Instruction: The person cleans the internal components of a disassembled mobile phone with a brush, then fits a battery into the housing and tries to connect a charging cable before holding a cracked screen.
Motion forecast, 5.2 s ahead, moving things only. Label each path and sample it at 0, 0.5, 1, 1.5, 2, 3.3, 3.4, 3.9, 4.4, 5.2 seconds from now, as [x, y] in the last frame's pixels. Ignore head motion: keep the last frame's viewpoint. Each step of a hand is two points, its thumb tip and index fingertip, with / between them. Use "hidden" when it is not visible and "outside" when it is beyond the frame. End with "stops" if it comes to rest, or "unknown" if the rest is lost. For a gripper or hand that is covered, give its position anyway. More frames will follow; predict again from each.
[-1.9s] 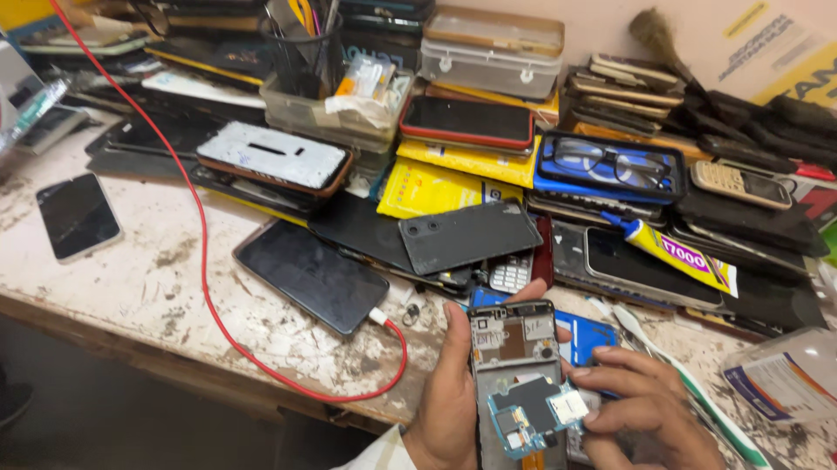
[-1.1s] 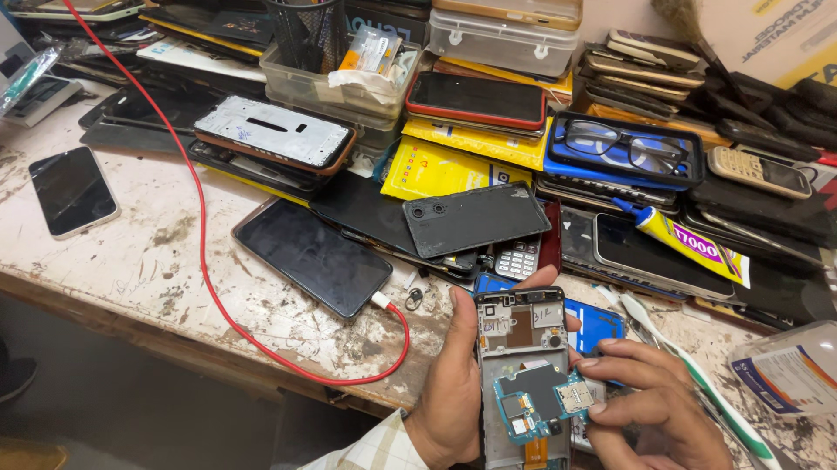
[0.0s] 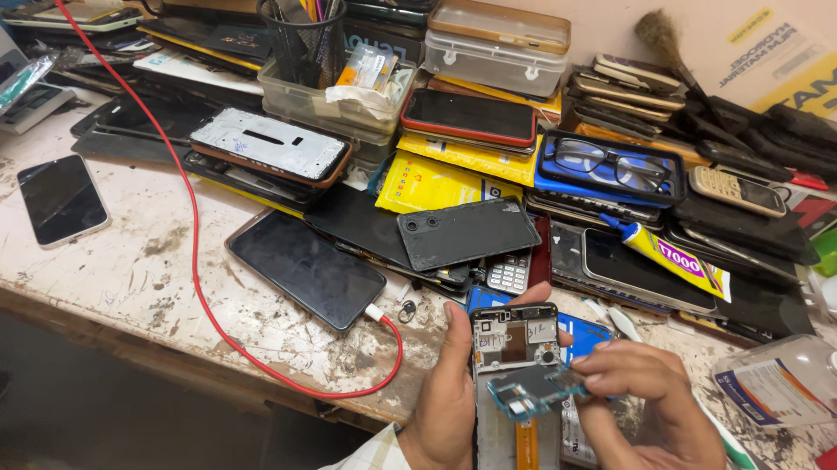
disassembled phone housing: [518, 398] [516, 399] [517, 398] [522, 396] [517, 398] [536, 413] [535, 413] [524, 402] [518, 391] [529, 399]
teal phone motherboard: [535, 389] [520, 345] [520, 345] [525, 344] [519, 347] [526, 353] [526, 353] [518, 342] [495, 321] [503, 323]
left hand: [450, 302]/[544, 292] [452, 305]/[545, 297] [488, 323]/[546, 298] [497, 329]/[534, 296] [494, 330]/[534, 307] [541, 367]/[545, 315] [540, 366]/[545, 313] [524, 351]/[531, 298] [501, 330]/[505, 282] [514, 337]/[526, 312]
right hand: [579, 389]/[592, 381] [565, 353]/[570, 320] [562, 350]/[563, 318] [568, 354]/[569, 314] [564, 354]/[568, 319] [541, 343]/[546, 326] [540, 341]/[546, 328] [587, 373]/[598, 328] [572, 440]/[599, 388] [594, 444]/[610, 394]

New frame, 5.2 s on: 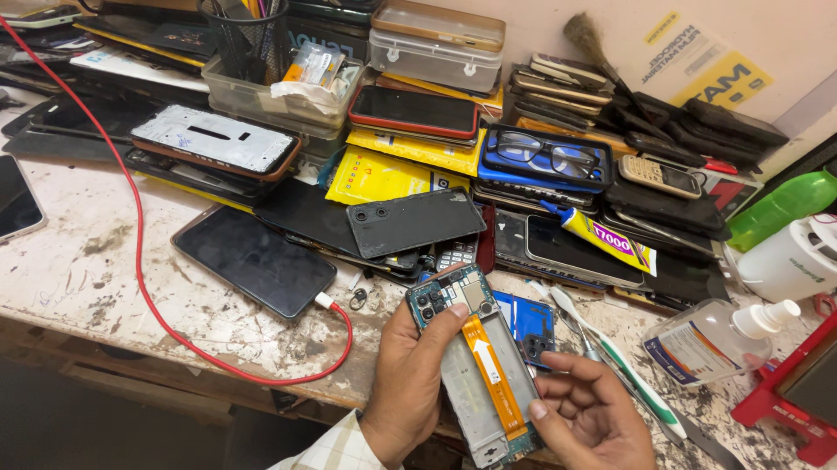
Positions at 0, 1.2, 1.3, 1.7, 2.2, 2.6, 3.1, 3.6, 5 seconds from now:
disassembled phone housing: [477, 368] [473, 362] [478, 360] [473, 357] [484, 360] [501, 368] [499, 378] [498, 370] [481, 327]
teal phone motherboard: [451, 300] [450, 302] [452, 303] [443, 302] [463, 305] [478, 312] [483, 321] [488, 305] [443, 276]
left hand: [457, 308]/[468, 286] [458, 314]/[465, 281] [459, 314]/[464, 278] [453, 314]/[458, 274] [466, 335]/[467, 271] [433, 313]/[480, 268] [445, 313]/[489, 280] [471, 340]/[484, 295] [432, 303]/[440, 274]
right hand: [539, 406]/[552, 360] [523, 376]/[549, 329] [482, 387]/[527, 317] [446, 419]/[494, 305] [475, 408]/[494, 305] [487, 412]/[505, 315] [479, 418]/[502, 327] [469, 402]/[504, 314] [489, 409]/[556, 323]

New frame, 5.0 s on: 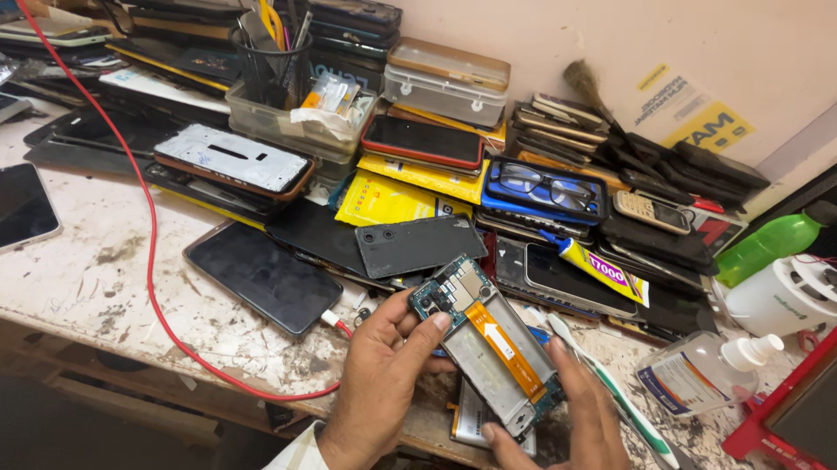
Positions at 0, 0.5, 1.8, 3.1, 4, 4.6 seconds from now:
disassembled phone housing: [487, 345] [496, 346] [489, 331] [452, 289] [469, 304] [495, 338]
teal phone motherboard: [452, 294] [457, 302] [441, 292] [396, 273] [413, 285] [445, 307]
left hand: [442, 318]/[450, 292] [445, 329]/[454, 305] [430, 324]/[435, 298] [394, 303]/[395, 287] [409, 318]/[405, 293] [439, 338]/[439, 307]
right hand: [491, 428]/[558, 344] [507, 422]/[582, 347] [565, 416]/[575, 371] [509, 454]/[529, 403] [539, 432]/[526, 393] [557, 394]/[576, 370]

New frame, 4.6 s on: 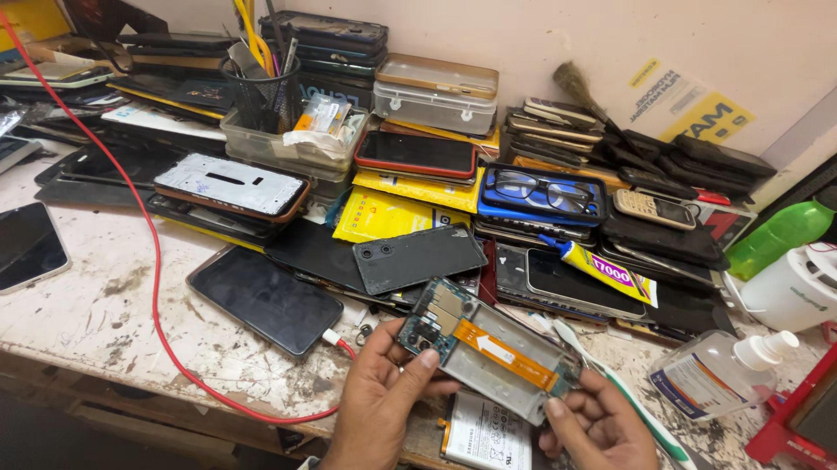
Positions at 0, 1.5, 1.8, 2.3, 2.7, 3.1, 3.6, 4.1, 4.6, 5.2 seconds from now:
disassembled phone housing: [489, 350] [501, 359] [498, 360] [496, 361] [506, 361] [501, 375] [477, 375] [515, 359] [507, 361] [505, 370]
teal phone motherboard: [438, 321] [446, 328] [444, 329] [441, 328] [443, 332] [446, 329] [450, 325] [453, 321] [450, 329] [445, 352]
left hand: [429, 354]/[428, 322] [440, 362]/[434, 317] [453, 370]/[436, 320] [452, 373]/[435, 317] [457, 375]/[432, 302] [452, 375]/[417, 290] [443, 377]/[406, 287] [445, 365]/[431, 307] [444, 372]/[435, 322] [438, 360]/[450, 338]
right hand: [558, 403]/[577, 376] [576, 408]/[591, 366] [576, 409]/[589, 366] [574, 412]/[589, 365] [570, 412]/[582, 386] [562, 424]/[571, 399] [554, 453]/[548, 427] [581, 417]/[587, 400] [586, 410]/[591, 385] [587, 406]/[585, 380]

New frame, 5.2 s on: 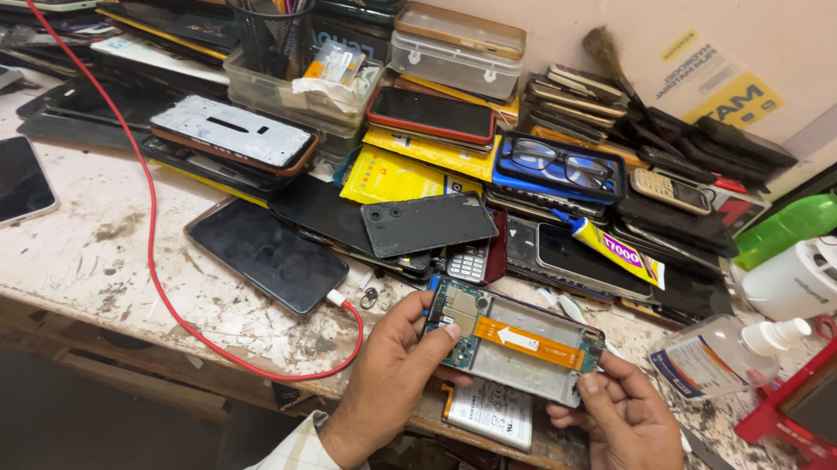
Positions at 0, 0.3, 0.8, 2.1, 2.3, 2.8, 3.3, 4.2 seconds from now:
disassembled phone housing: [514, 341] [492, 308] [454, 266] [476, 312] [482, 316] [492, 336] [480, 324] [478, 366]
teal phone motherboard: [454, 319] [428, 302] [394, 281] [414, 299] [422, 298] [432, 307] [417, 301] [446, 313]
white Samsung battery: [490, 411] [490, 411] [490, 411] [579, 433] [595, 426] [642, 429] [588, 426] [558, 437]
left hand: [452, 327]/[464, 304] [424, 306]/[438, 287] [390, 289]/[402, 269] [405, 299]/[420, 278] [412, 302]/[427, 285] [420, 306]/[437, 290] [409, 303]/[424, 285] [444, 317]/[440, 301]
right hand: [591, 382]/[590, 357] [586, 384]/[584, 363] [491, 442]/[514, 393] [581, 442]/[592, 403] [590, 466]/[610, 407] [669, 454]/[646, 393] [613, 441]/[605, 417] [525, 451]/[557, 403]

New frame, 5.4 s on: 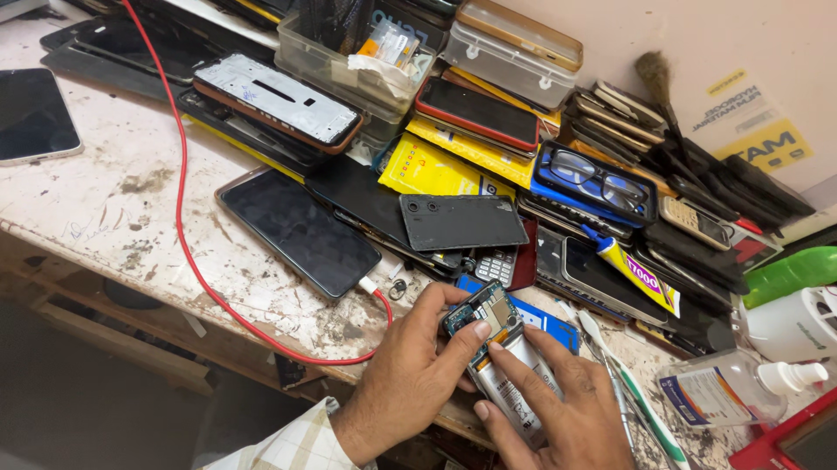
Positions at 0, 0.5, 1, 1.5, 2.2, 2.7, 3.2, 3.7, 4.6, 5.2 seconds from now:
disassembled phone housing: [507, 363] [503, 360] [501, 367] [502, 364] [504, 353] [508, 357] [459, 362] [378, 349] [253, 302] [257, 292]
teal phone motherboard: [483, 316] [478, 315] [477, 319] [477, 317] [476, 306] [469, 299] [417, 298] [331, 292] [180, 260] [185, 248]
white Samsung battery: [519, 385] [512, 384] [510, 390] [510, 387] [519, 374] [521, 374] [472, 375] [397, 364] [266, 310] [269, 300]
red charging cable: [180, 195] [180, 195] [180, 195] [180, 195] [180, 195] [180, 195] [180, 195] [180, 195] [180, 165] [181, 160]
left hand: [482, 327]/[474, 306] [478, 327]/[470, 305] [478, 327]/[470, 306] [478, 326]/[470, 306] [474, 319]/[469, 299] [464, 304]/[468, 293] [413, 307]/[425, 301] [374, 388]/[361, 310] [245, 327]/[236, 276] [246, 314]/[241, 271]
right hand: [485, 412]/[496, 353] [484, 406]/[490, 347] [482, 413]/[489, 348] [481, 409]/[490, 346] [488, 406]/[509, 352] [555, 415]/[563, 358] [522, 395]/[515, 363] [457, 384]/[453, 345] [369, 294]/[383, 283] [366, 287]/[383, 281]

